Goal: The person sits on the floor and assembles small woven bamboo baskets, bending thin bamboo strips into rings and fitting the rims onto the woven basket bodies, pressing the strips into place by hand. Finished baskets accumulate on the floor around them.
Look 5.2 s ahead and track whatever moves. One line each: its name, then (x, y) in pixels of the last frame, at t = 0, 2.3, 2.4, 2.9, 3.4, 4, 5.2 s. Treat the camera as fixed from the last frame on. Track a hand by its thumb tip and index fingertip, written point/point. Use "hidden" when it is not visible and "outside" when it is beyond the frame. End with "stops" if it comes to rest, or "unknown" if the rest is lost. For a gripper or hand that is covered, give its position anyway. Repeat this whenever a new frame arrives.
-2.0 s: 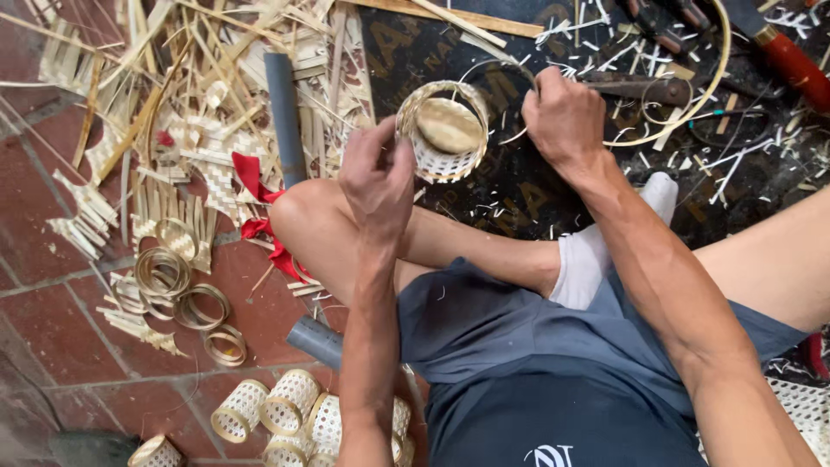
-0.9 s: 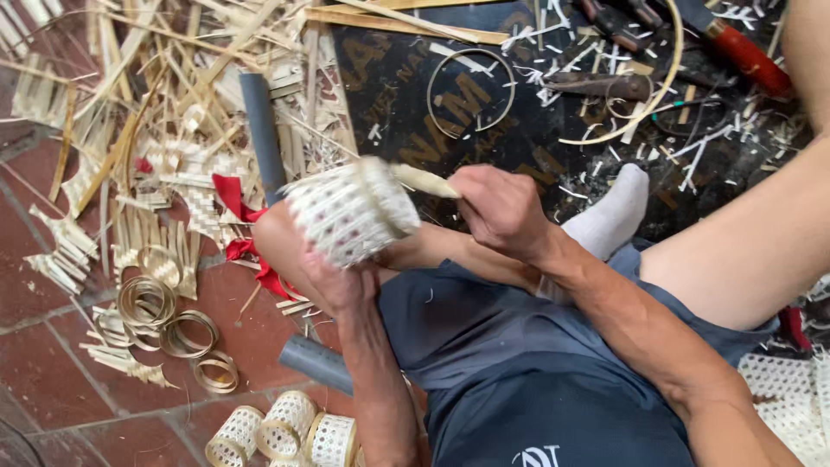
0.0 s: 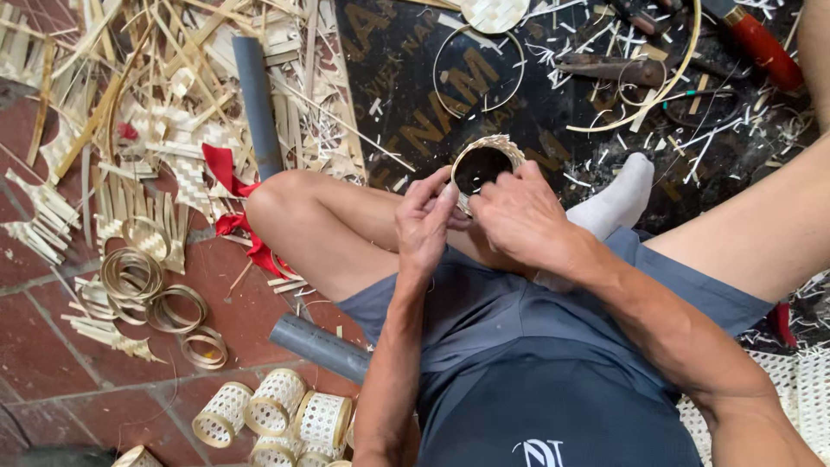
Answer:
bamboo rim ring: (488, 166) (249, 260) (262, 247) stops
bamboo rim ring: (178, 309) (178, 309) (178, 309) (178, 309) (186, 299) (182, 314) (537, 264)
curved yellow bamboo strip: hidden (522, 47) (521, 48) (535, 55) (550, 62) (564, 71) (550, 86)
left hand: (453, 186)/(453, 166) (221, 259)/(226, 256) (216, 261)/(222, 259) (156, 311)/(148, 295) (211, 277)/(199, 291) (188, 304)/(173, 300) (494, 304)/(508, 293)
right hand: (482, 222)/(488, 216) (563, 80)/(558, 81) (566, 80)/(559, 81) unknown

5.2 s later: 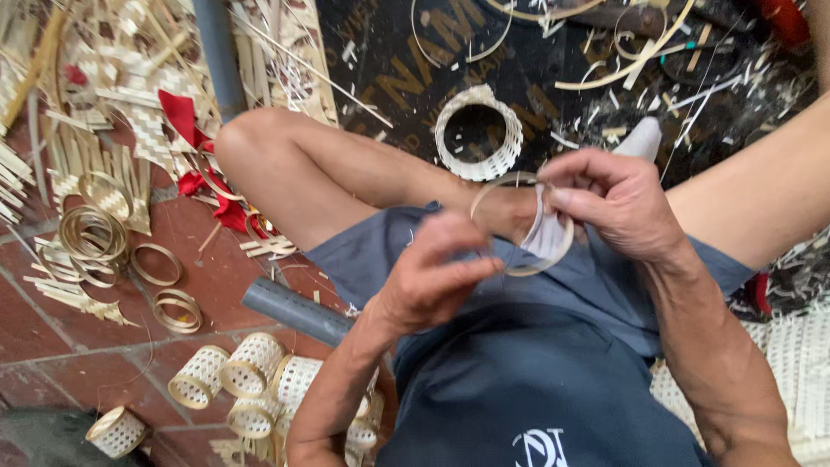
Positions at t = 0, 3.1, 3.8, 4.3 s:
bamboo rim ring: (521, 224) (479, 113) (476, 117) (484, 116)
left hand: (472, 266)/(487, 252) (436, 111)/(447, 93) (441, 123)/(427, 93) (449, 133)/(447, 122)
right hand: (557, 188)/(542, 168) (501, 86)/(497, 94) (542, 92)/(534, 90) (527, 117)/(525, 114)

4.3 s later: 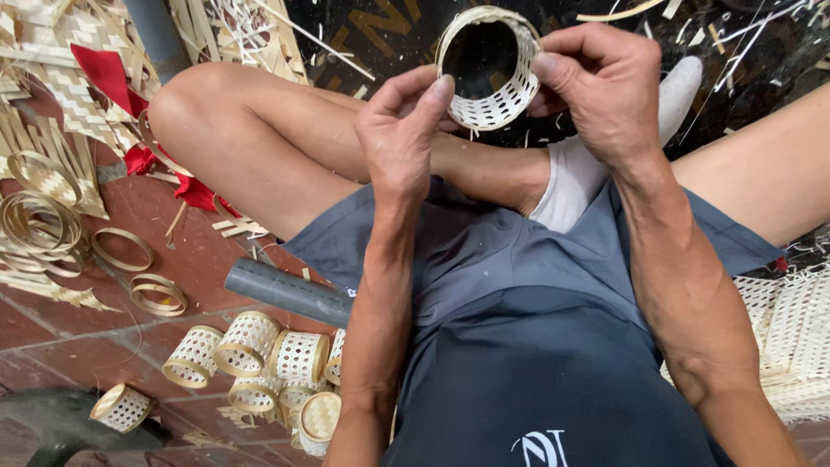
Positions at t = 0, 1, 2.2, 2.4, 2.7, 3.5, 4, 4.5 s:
perforated woven bamboo basket body: (488, 70) (489, 70) (500, 75) (500, 74) (497, 75) (491, 67) (487, 70) (485, 91)
bamboo rim ring: (486, 58) (486, 17) (497, 61) (499, 61) (496, 61) (489, 54) (485, 60) (478, 62)
left hand: (442, 83)/(439, 67) (462, 31)/(459, 31) (462, 111)/(452, 93) (459, 105)/(449, 97) (466, 100)/(442, 70) (464, 96)/(440, 58) (472, 125)/(468, 118) (474, 125)/(465, 116)
right hand: (540, 57)/(537, 53) (502, 22)/(513, 13) (547, 84)/(553, 84) (545, 85)/(553, 87) (528, 83)/(548, 39) (538, 59)/(559, 19) (531, 90)/(544, 84) (539, 100)/(522, 24)

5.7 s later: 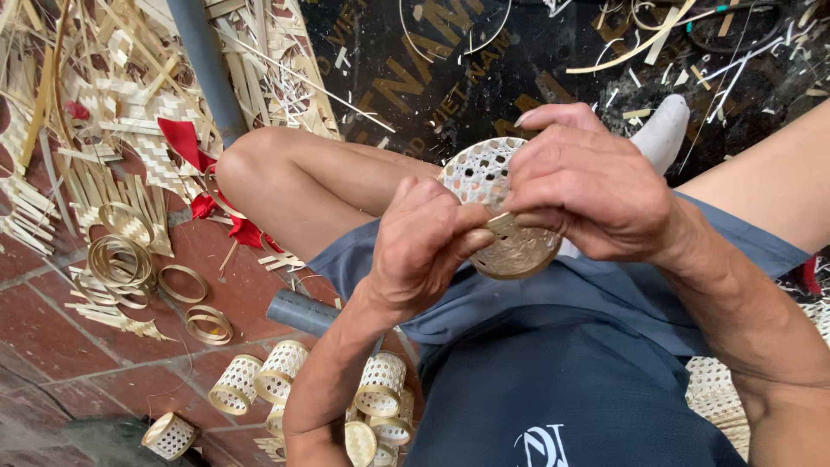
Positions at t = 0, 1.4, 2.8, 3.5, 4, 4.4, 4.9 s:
perforated woven bamboo basket body: (502, 208) (489, 115) (487, 119) (485, 120) (481, 120) (480, 108) (481, 105)
bamboo rim ring: (490, 179) (489, 124) (487, 115) (483, 121) stops
curved yellow bamboo strip: hidden hidden (486, 90) (484, 91) (481, 93) (485, 89) (507, 164)
left hand: (492, 240)/(487, 217) (408, 123)/(404, 87) (478, 189)/(493, 165) (483, 175)/(491, 161) (485, 163)/(476, 172) (482, 158)/(477, 164) (477, 178)/(480, 160)

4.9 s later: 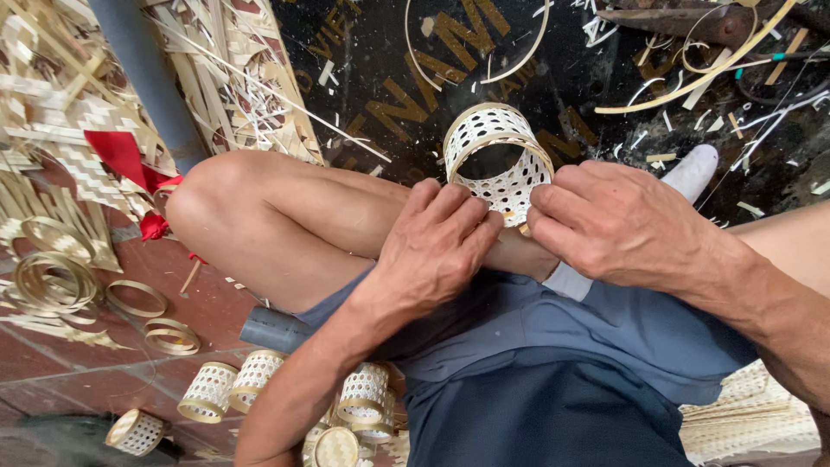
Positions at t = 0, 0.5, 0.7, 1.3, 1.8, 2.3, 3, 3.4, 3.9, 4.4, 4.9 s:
perforated woven bamboo basket body: (498, 165) (501, 162) (495, 164) (503, 214) (520, 316) (482, 287) (486, 291) (483, 321) (487, 354) (490, 355) (501, 353)
bamboo rim ring: (499, 183) (511, 181) (502, 180) (513, 247) (532, 349) (494, 308) (492, 311) (491, 348) (494, 394) (495, 404) (508, 412)
curved yellow bamboo strip: (521, 228) (514, 248) (510, 256) (500, 281) (520, 372) (494, 333) (499, 336) (497, 369) (503, 407) (508, 413) (503, 291)
left hand: (486, 240)/(491, 221) (488, 244)/(475, 241) (486, 248)/(473, 245) (476, 321)/(473, 301) (479, 416)/(502, 387) (471, 370)/(482, 343) (472, 367)/(488, 336) (458, 394)/(468, 371) (449, 419)/(460, 405) (458, 433)/(474, 406) (457, 429)/(469, 399)
right hand: (557, 233)/(547, 214) (529, 223)/(528, 211) (542, 220)/(536, 212) (557, 297)/(535, 262) (575, 385)/(566, 348) (540, 337)/(528, 324) (551, 348)/(537, 329) (556, 386)/(553, 371) (556, 434)/(556, 413) (555, 446)/(547, 417) (564, 432)/(559, 414)

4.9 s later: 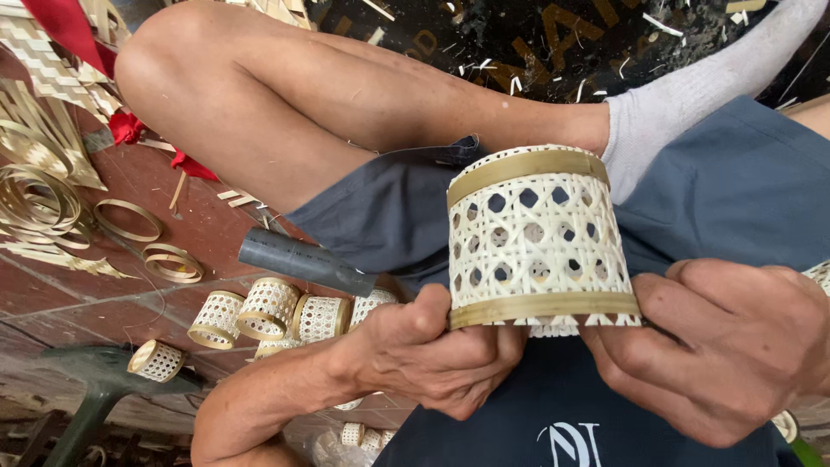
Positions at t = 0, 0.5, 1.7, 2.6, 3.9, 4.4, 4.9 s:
perforated woven bamboo basket body: (538, 240) (540, 26) (560, 182) (558, 180) outside outside outside
round woven bamboo base disc: hidden hidden hidden hidden outside (551, 0) (554, 3)
bamboo rim ring: (545, 309) (539, 43) (579, 185) (556, 183) outside outside outside
curved yellow bamboo strip: (543, 165) outside (600, 250) (549, 245) (548, 49) hidden hidden
left hand: (479, 336)/(494, 300) (519, 152)/(534, 116) (513, 219)/(519, 108) (501, 136)/(512, 111) outside (485, 14)/outside (513, 54)/outside
right hand: (607, 335)/(603, 314) (572, 144)/(586, 120) (628, 107)/(615, 59) (590, 132)/(606, 114) outside outside outside

